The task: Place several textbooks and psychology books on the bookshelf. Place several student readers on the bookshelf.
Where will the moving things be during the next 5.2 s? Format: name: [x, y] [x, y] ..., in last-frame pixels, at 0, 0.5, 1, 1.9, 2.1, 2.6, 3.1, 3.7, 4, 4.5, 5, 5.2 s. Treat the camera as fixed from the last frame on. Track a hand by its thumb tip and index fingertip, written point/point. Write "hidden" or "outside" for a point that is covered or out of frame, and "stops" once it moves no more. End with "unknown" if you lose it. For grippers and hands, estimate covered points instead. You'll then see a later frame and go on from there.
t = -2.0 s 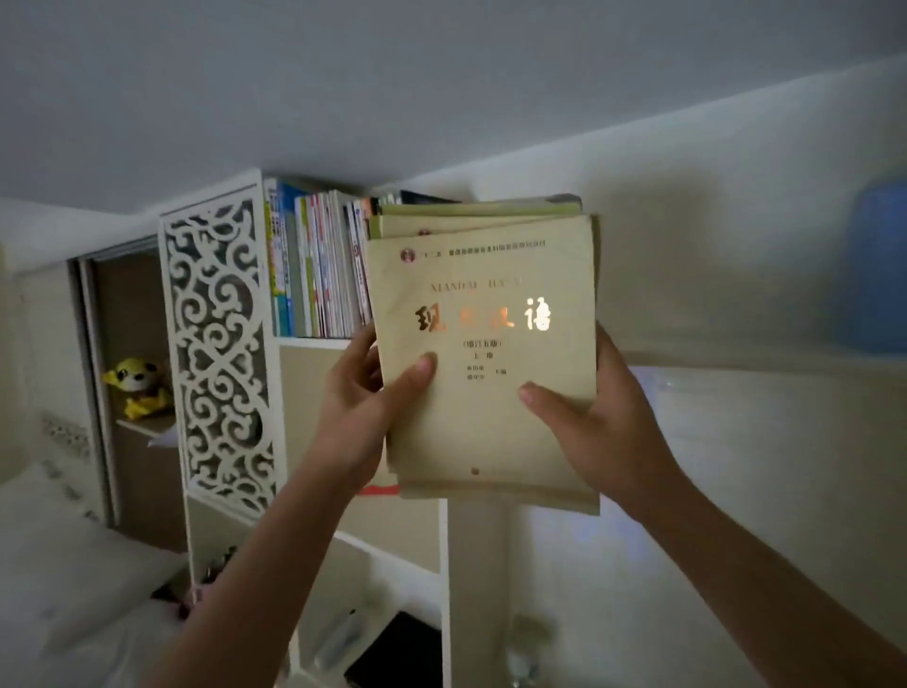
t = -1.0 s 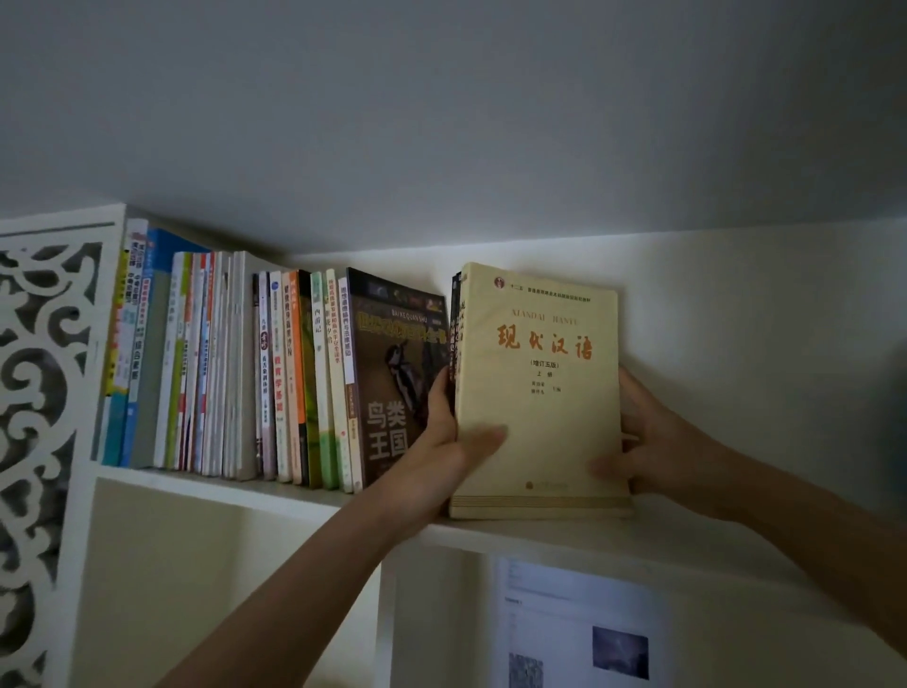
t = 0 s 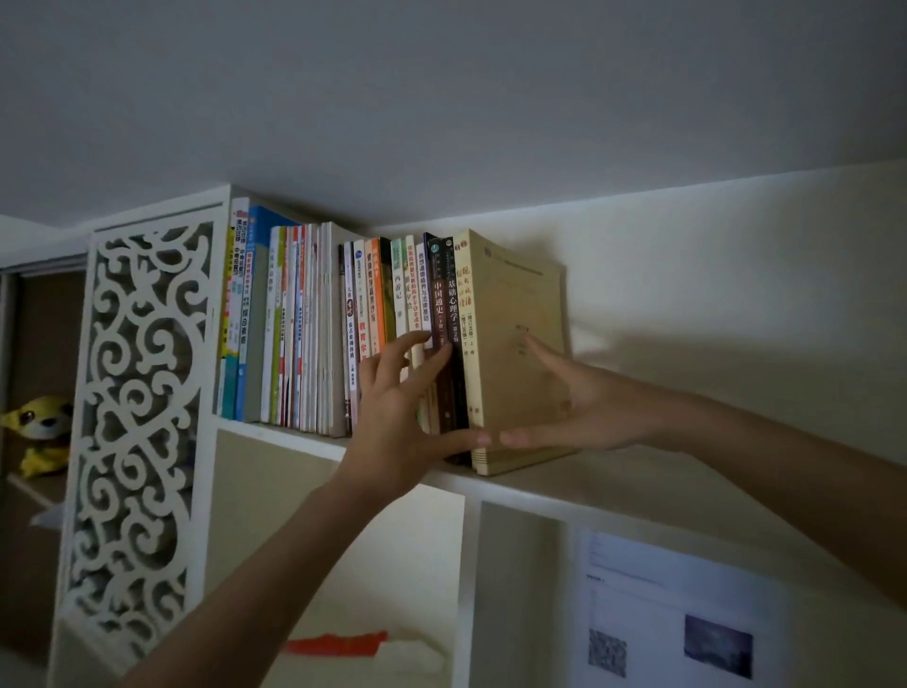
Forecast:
left hand: [492, 437]/[449, 335] [475, 431]/[444, 331] [457, 437]/[449, 340] outside outside unknown
right hand: [505, 445]/[515, 330] [477, 453]/[525, 324] [483, 449]/[514, 345] unknown

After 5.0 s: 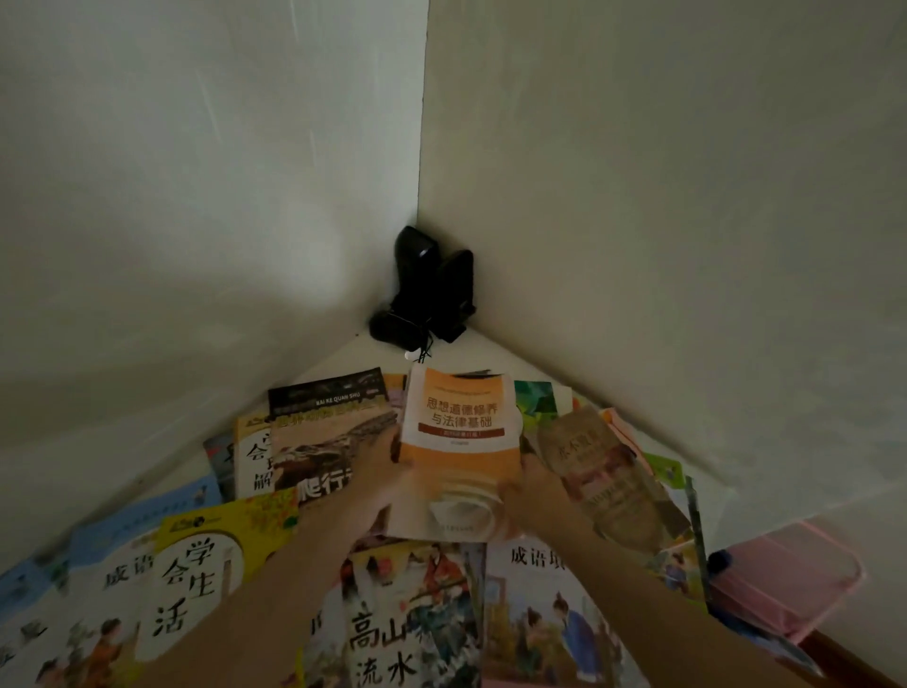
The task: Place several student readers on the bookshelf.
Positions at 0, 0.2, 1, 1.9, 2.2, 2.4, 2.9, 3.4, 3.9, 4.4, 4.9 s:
orange and white textbook: [456, 454] [463, 446] [245, 542] [299, 489] [392, 490] [406, 485] [472, 491] [498, 527] [451, 548] [483, 440] [559, 347]
reptile book with brown cover: [330, 443] [330, 443] [351, 453] [424, 421] hidden hidden hidden hidden hidden [445, 426] [520, 336]
tan book with a face on the cover: [609, 482] [609, 482] [609, 482] [609, 482] [609, 482] [609, 482] [609, 482] [611, 477] [518, 520] [465, 526] [517, 442]
left hand: [418, 457]/[410, 421] [428, 463]/[418, 424] [230, 547]/[215, 509] [284, 506]/[267, 456] [372, 505]/[350, 442] [383, 495]/[359, 449] [431, 496]/[415, 461] [442, 531]/[435, 499] [459, 495]/[442, 514] [471, 534]/[400, 486] [513, 447]/[496, 417]
right hand: [506, 475]/[510, 473] [495, 469]/[504, 465] [376, 468]/[405, 437] [440, 472]/[436, 453] [439, 494]/[438, 498] [435, 510]/[447, 494] [496, 515]/[498, 482] [606, 561]/[613, 509] [483, 566]/[485, 545] [495, 581]/[530, 509] [581, 432]/[550, 453]

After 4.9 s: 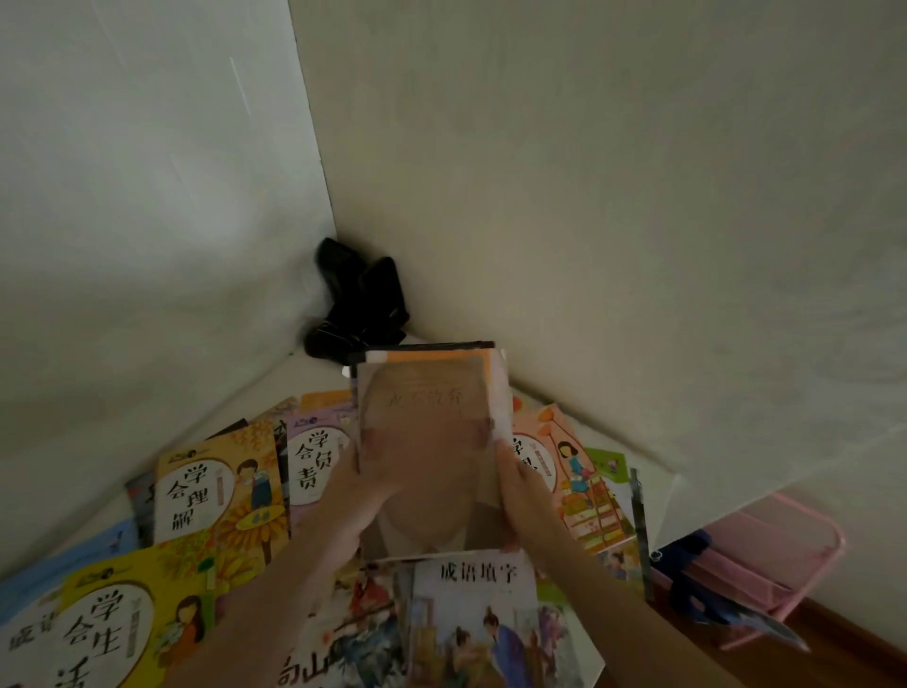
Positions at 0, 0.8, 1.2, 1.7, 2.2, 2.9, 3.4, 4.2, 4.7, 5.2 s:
orange and white textbook: [439, 360] [466, 353] [464, 511] [492, 512] [479, 477] [358, 493] [403, 494] [483, 495] [177, 420] hidden
reptile book with brown cover: [425, 346] [454, 336] [457, 485] [493, 473] [473, 447] [352, 474] [399, 470] [482, 463] [165, 381] hidden
tan book with a face on the cover: [429, 457] [451, 441] [462, 563] [484, 575] [471, 550] [373, 615] [269, 659] [393, 553] hidden hidden
green reader (学会交际): hidden hidden hidden hidden hidden [481, 561] [367, 603] [486, 575] [233, 578] hidden
left hand: [422, 464]/[409, 433] [430, 482]/[390, 411] [429, 600]/[416, 547] [455, 595]/[409, 504] [436, 556]/[410, 498] [345, 610]/[307, 575] [273, 568]/[290, 573] [438, 585]/[376, 505] [159, 637]/[75, 584] unknown
right hand: [496, 440]/[472, 462] [482, 483]/[493, 456] [504, 586]/[522, 535] [509, 601]/[535, 545] [508, 574]/[516, 537] [496, 545]/[488, 526] [416, 555]/[396, 535] [509, 600]/[527, 527] [294, 598]/[305, 527] unknown

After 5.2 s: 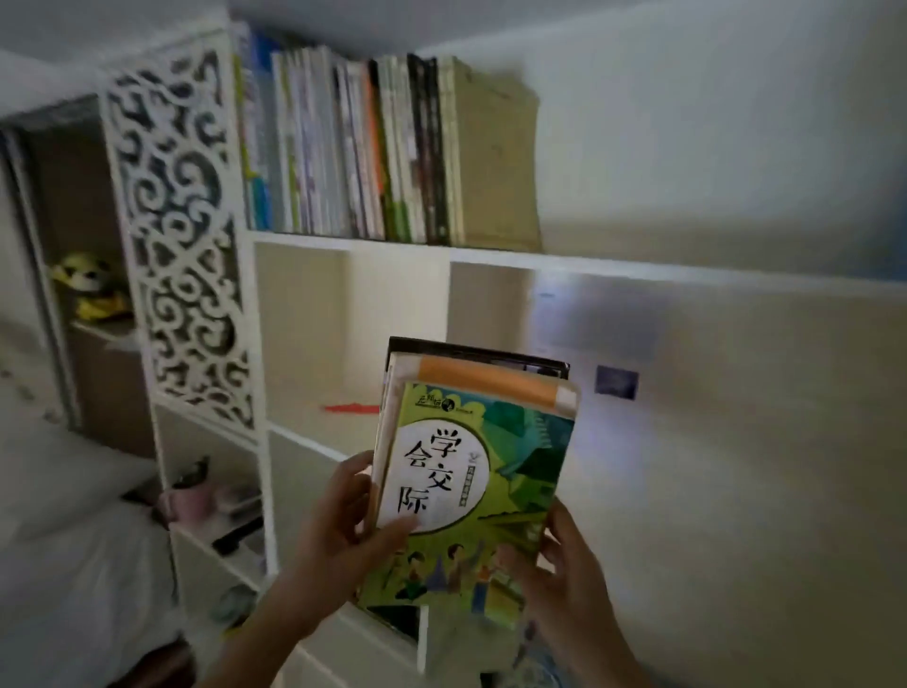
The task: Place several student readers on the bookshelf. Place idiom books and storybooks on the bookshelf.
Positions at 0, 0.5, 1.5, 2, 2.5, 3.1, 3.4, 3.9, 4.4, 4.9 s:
orange and white textbook: [489, 380] outside [460, 140] [466, 141] [468, 180] hidden hidden hidden hidden hidden
reptile book with brown cover: [479, 353] outside [454, 97] [459, 99] hidden hidden hidden hidden hidden hidden
green reader (学会交际): [472, 499] [511, 102] [503, 164] [506, 160] [521, 180] hidden hidden hidden hidden hidden
blue idiom book (成语接龙): outside outside outside outside outside outside outside [601, 683] outside outside
left hand: [416, 525]/[390, 463] [464, 121]/[420, 79] [474, 223]/[452, 124] [467, 229]/[462, 131] [507, 425]/[512, 413] outside/[557, 679] outside [566, 680]/[570, 661] outside outside
right hand: [498, 547]/[514, 495] [550, 153]/[555, 94] [478, 211]/[489, 165] [472, 230]/[518, 144] [542, 416]/[537, 405] outside outside outside outside outside

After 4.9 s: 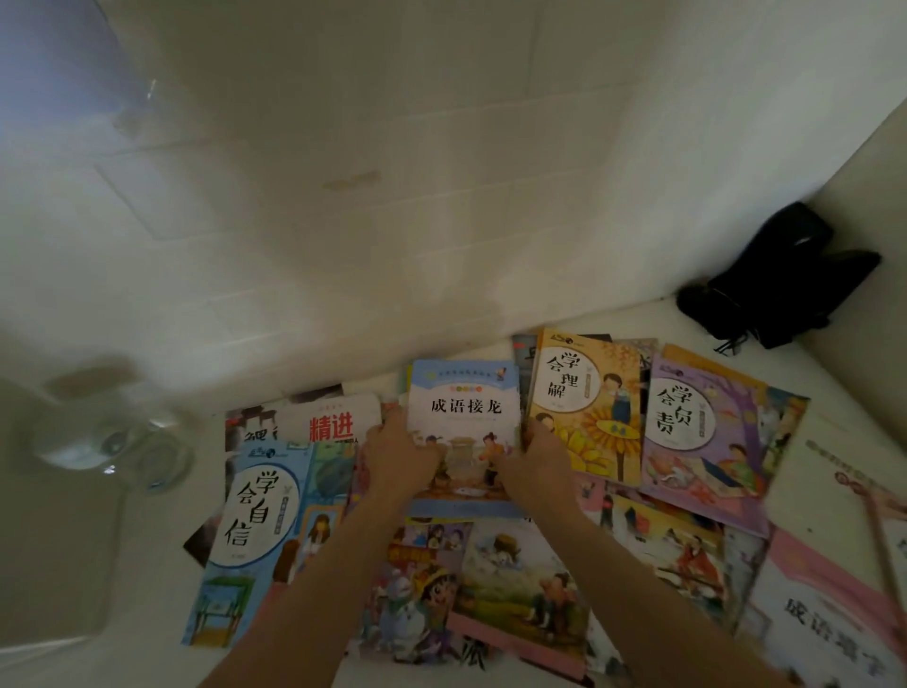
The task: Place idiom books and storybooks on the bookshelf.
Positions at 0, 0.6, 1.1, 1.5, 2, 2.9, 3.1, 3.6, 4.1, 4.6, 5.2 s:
yellow reader (学会生活): [461, 440] [381, 479] [282, 527] [166, 583] [289, 554] [491, 505] [510, 494] [522, 512] [634, 487] hidden hidden
blue idiom book (成语接龙): [463, 437] [334, 544] [232, 584] [138, 679] [407, 634] [651, 652] [611, 616] [629, 627] [870, 642] [798, 602] [816, 650]
purple-brown cartoon encyclopedia: [411, 582] [411, 582] [346, 588] [341, 661] hidden hidden hidden hidden hidden hidden hidden
pink idiom storybook: [524, 582] [524, 582] [524, 582] [524, 582] [547, 568] hidden hidden hidden [665, 482] hidden hidden
left hand: [446, 448]/[414, 409] [345, 507]/[329, 490] [261, 536]/[225, 520] [238, 547]/[207, 520] [392, 547]/[377, 528] [507, 528]/[454, 449] [528, 537]/[502, 504] [534, 543]/[500, 499] [630, 529]/[615, 448] [673, 543]/[638, 448] [549, 484]/[507, 407]
right hand: [491, 441]/[507, 432] [401, 509]/[411, 497] [329, 556]/[342, 521] [406, 537]/[395, 508] [528, 546]/[524, 518] [634, 531]/[608, 546] [624, 536]/[605, 546] [579, 552]/[580, 548] [720, 564]/[754, 494] [708, 577]/[769, 532] [652, 503]/[684, 430]

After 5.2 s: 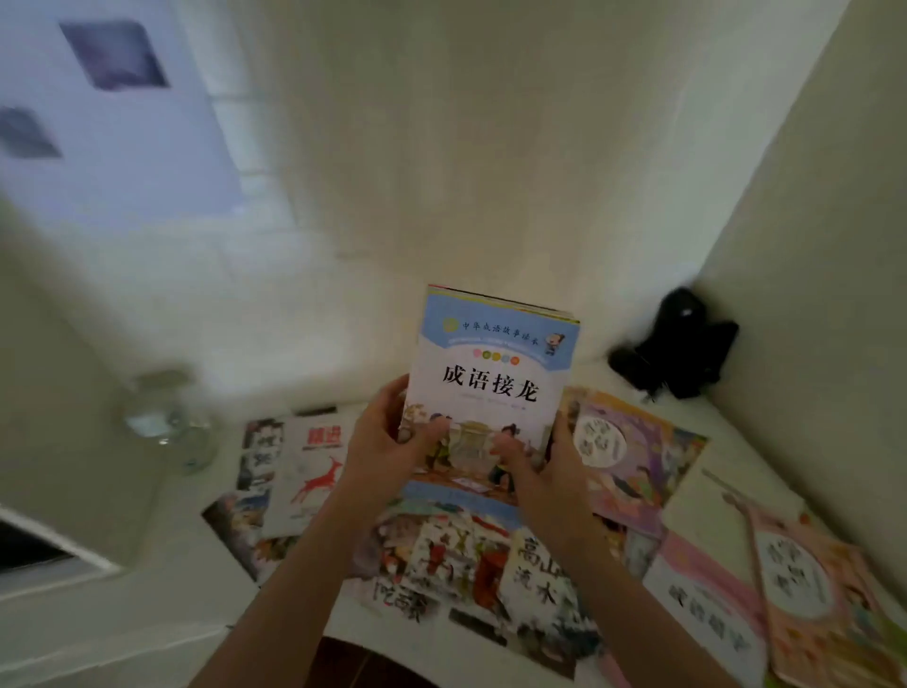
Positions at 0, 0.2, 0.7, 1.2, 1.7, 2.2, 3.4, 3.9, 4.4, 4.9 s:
blue idiom book (成语接龙): [482, 404] [254, 358] hidden hidden hidden hidden hidden hidden hidden hidden
orange sunflower reader (学会理解): [522, 421] [522, 421] [522, 421] [522, 421] [522, 421] [522, 421] [522, 421] [525, 413] [612, 450] [602, 459]
purple reader (学会负责): [621, 457] [621, 457] [621, 457] [621, 457] [621, 457] [621, 457] [621, 457] [613, 454] [662, 485] [662, 460]
left hand: [444, 423]/[424, 379] [200, 396]/[158, 337] unknown
right hand: [502, 433]/[525, 392] [292, 388]/[316, 326] unknown

